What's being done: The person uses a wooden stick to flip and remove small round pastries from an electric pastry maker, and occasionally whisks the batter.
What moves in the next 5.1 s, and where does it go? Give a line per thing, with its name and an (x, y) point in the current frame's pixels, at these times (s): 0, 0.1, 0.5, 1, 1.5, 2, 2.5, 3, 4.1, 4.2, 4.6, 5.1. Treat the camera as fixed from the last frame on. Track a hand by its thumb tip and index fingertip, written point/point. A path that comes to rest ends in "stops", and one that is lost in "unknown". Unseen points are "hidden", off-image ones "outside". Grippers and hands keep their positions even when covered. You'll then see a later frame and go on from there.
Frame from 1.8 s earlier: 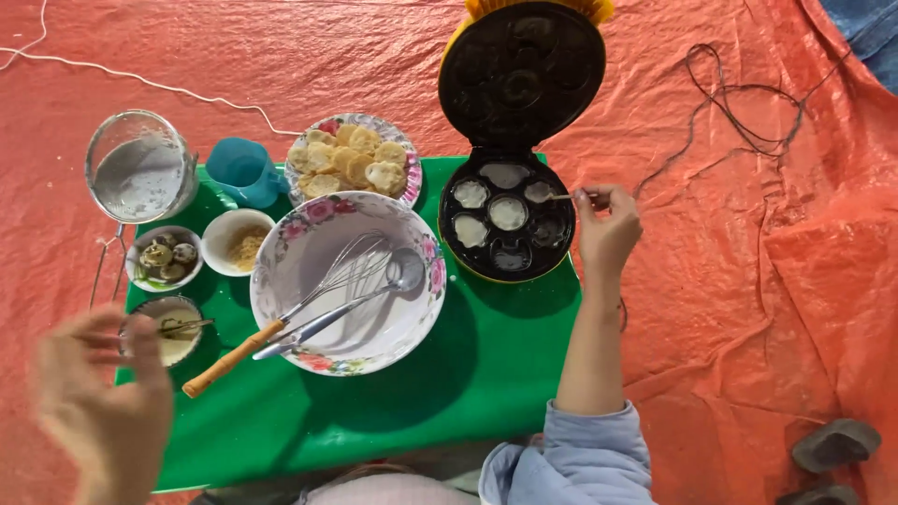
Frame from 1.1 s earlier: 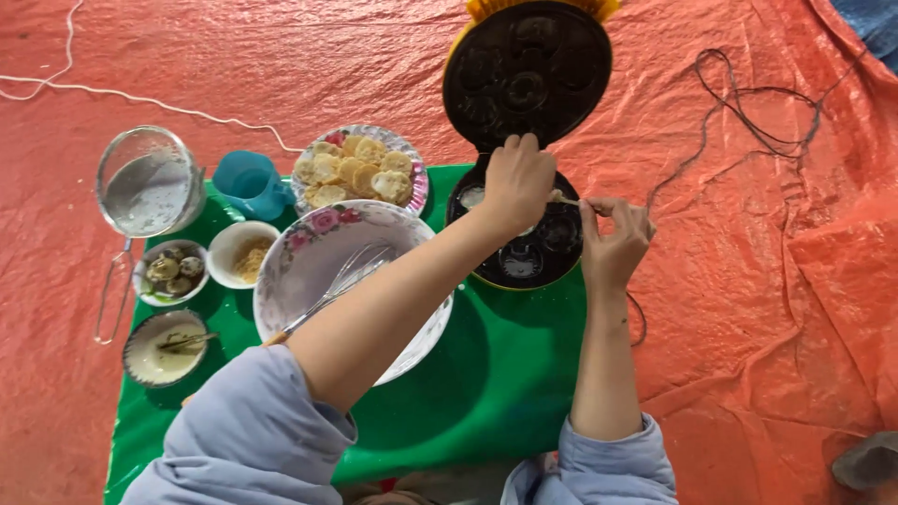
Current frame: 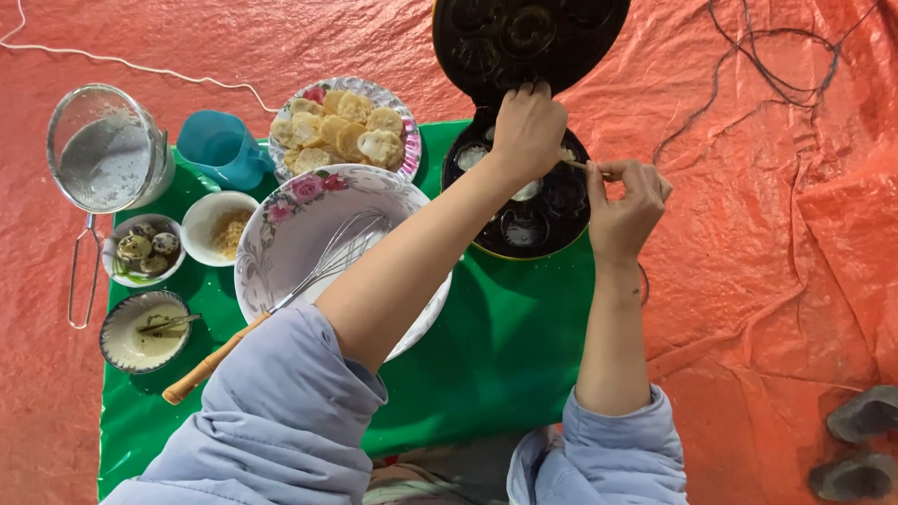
thin wooden stick: (581, 166) (578, 165) (580, 165) (575, 165) (574, 166) (560, 170) (561, 171) (563, 167) (573, 168) stops
left hand: (563, 145)/(546, 137) (557, 141)/(544, 137) (571, 154)/(541, 132) (569, 150)/(539, 131) (534, 120)/(540, 131) (534, 120)/(540, 131) (537, 119)/(540, 132) (536, 122)/(540, 132) (540, 118)/(541, 130) stops
right hand: (593, 163)/(598, 177) (589, 163)/(597, 177) (592, 165)/(594, 181) (585, 167)/(591, 184) (585, 171)/(590, 188) (564, 174)/(577, 190) (566, 174)/(579, 190) (567, 172)/(581, 192) (575, 175)/(590, 195) stops

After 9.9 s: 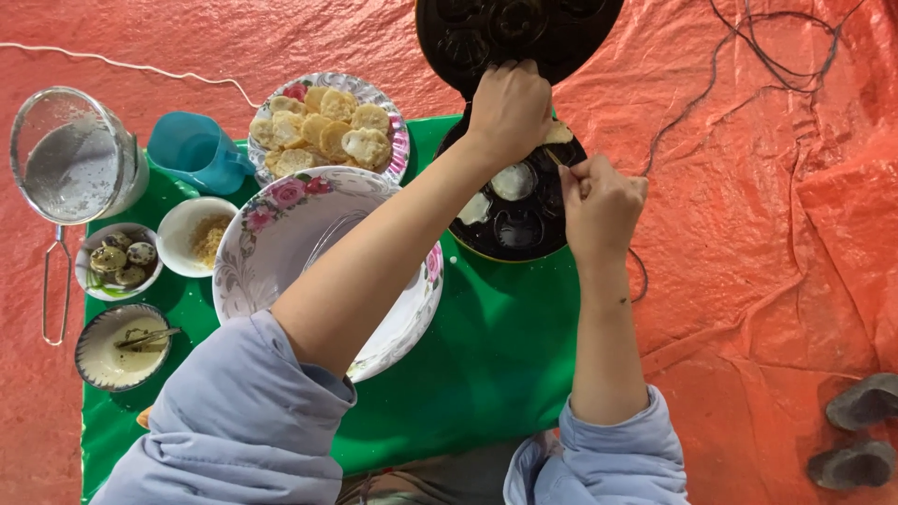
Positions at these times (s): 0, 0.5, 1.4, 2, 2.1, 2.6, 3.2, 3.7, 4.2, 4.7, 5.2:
thin wooden stick: (556, 160) (553, 157) (585, 146) (576, 145) (572, 146) (569, 173) (375, 279) (505, 245) (482, 207) (470, 203) (464, 206)
small pale pastry: (557, 133) (553, 129) (385, 90) hidden hidden hidden hidden hidden hidden hidden hidden
left hand: (533, 102)/(530, 115) (527, 98)/(529, 113) (384, 66)/(377, 57) (269, 101)/(282, 112) (289, 86)/(271, 103) (320, 272)/(306, 271) outside/(488, 477) (288, 449)/(303, 448) (256, 389)/(281, 396) (273, 382)/(287, 388) (267, 380)/(283, 369)
right hand: (561, 166)/(574, 186) (560, 165)/(571, 184) (596, 156)/(602, 178) (587, 157)/(591, 175) (581, 155)/(587, 178) (596, 195)/(600, 213) (378, 287)/(386, 300) (519, 242)/(527, 254) (497, 195)/(498, 205) (476, 190)/(483, 199) (467, 193)/(476, 205)

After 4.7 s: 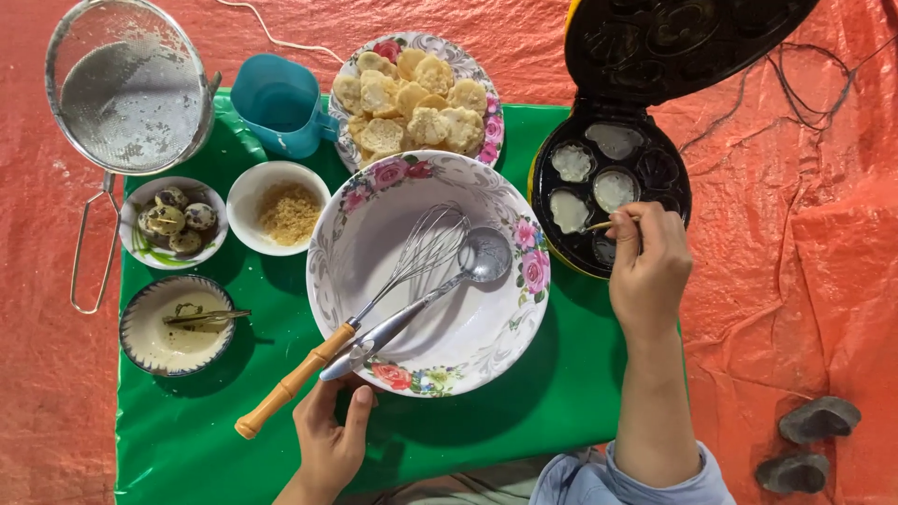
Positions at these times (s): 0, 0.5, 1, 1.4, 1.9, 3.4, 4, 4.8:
left hand: (363, 388)/(368, 393) (360, 386)/(368, 372) (361, 387)/(364, 375) (361, 386)/(369, 380) (362, 385)/(371, 386) (363, 382)/(370, 392) (363, 385)/(368, 378) (362, 384)/(367, 371)
right hand: (620, 213)/(617, 221) (608, 214)/(608, 226) (633, 216)/(626, 226) (623, 213)/(622, 225) (628, 213)/(626, 226) (614, 232)/(619, 230) (611, 244)/(620, 245) (618, 230)/(619, 227)

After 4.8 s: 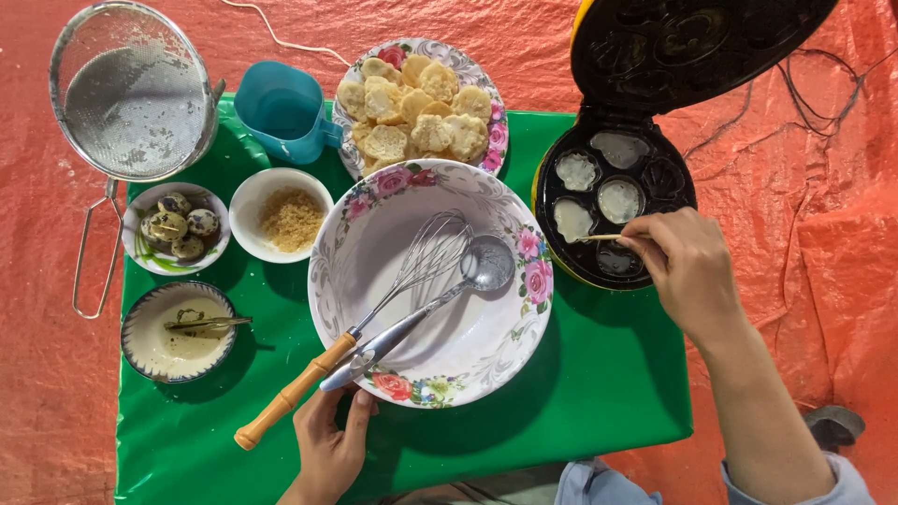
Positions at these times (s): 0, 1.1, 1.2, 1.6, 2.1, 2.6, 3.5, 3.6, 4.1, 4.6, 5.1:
thin wooden stick: (603, 237) (595, 235) (595, 237) (581, 244) (586, 248) (585, 252) (578, 256) (584, 255) (600, 250) (610, 246) (622, 256)
left hand: (364, 393)/(369, 379) (364, 391)/(366, 367) (366, 391)/(366, 368) (363, 391)/(363, 367) (363, 391)/(363, 368) (362, 391)/(369, 378) (360, 389)/(371, 385) (361, 388)/(369, 376) (361, 390)/(372, 397) stops
right hand: (624, 241)/(625, 239) (612, 235)/(621, 241) (611, 239)/(619, 243) (594, 242)/(615, 267) (598, 253)/(609, 262) (594, 269)/(601, 269) (584, 274)/(592, 295) (588, 274)/(596, 296) (612, 268)/(617, 288) (622, 266)/(627, 284) (640, 269)/(645, 274)

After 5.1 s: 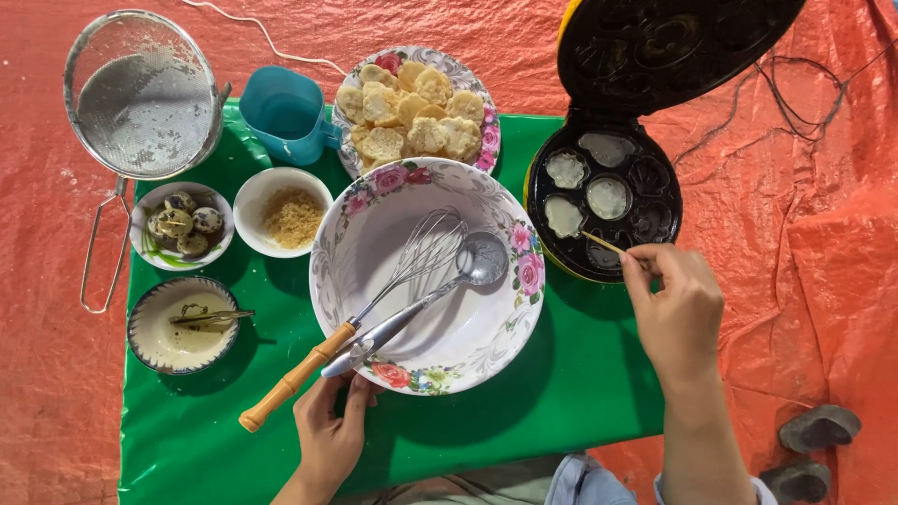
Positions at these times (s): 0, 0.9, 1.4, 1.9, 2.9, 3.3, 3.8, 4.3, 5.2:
left hand: (361, 378)/(371, 385) (361, 378)/(368, 365) (361, 379)/(369, 377) (363, 378)/(372, 383) unknown
right hand: (626, 257)/(631, 262) (613, 241)/(620, 251) (626, 235)/(638, 260) (625, 265)/(627, 268) (621, 271)/(615, 274) (623, 277)/(621, 282) (623, 271)/(616, 274) (618, 276)/(618, 285) (605, 257)/(604, 264)

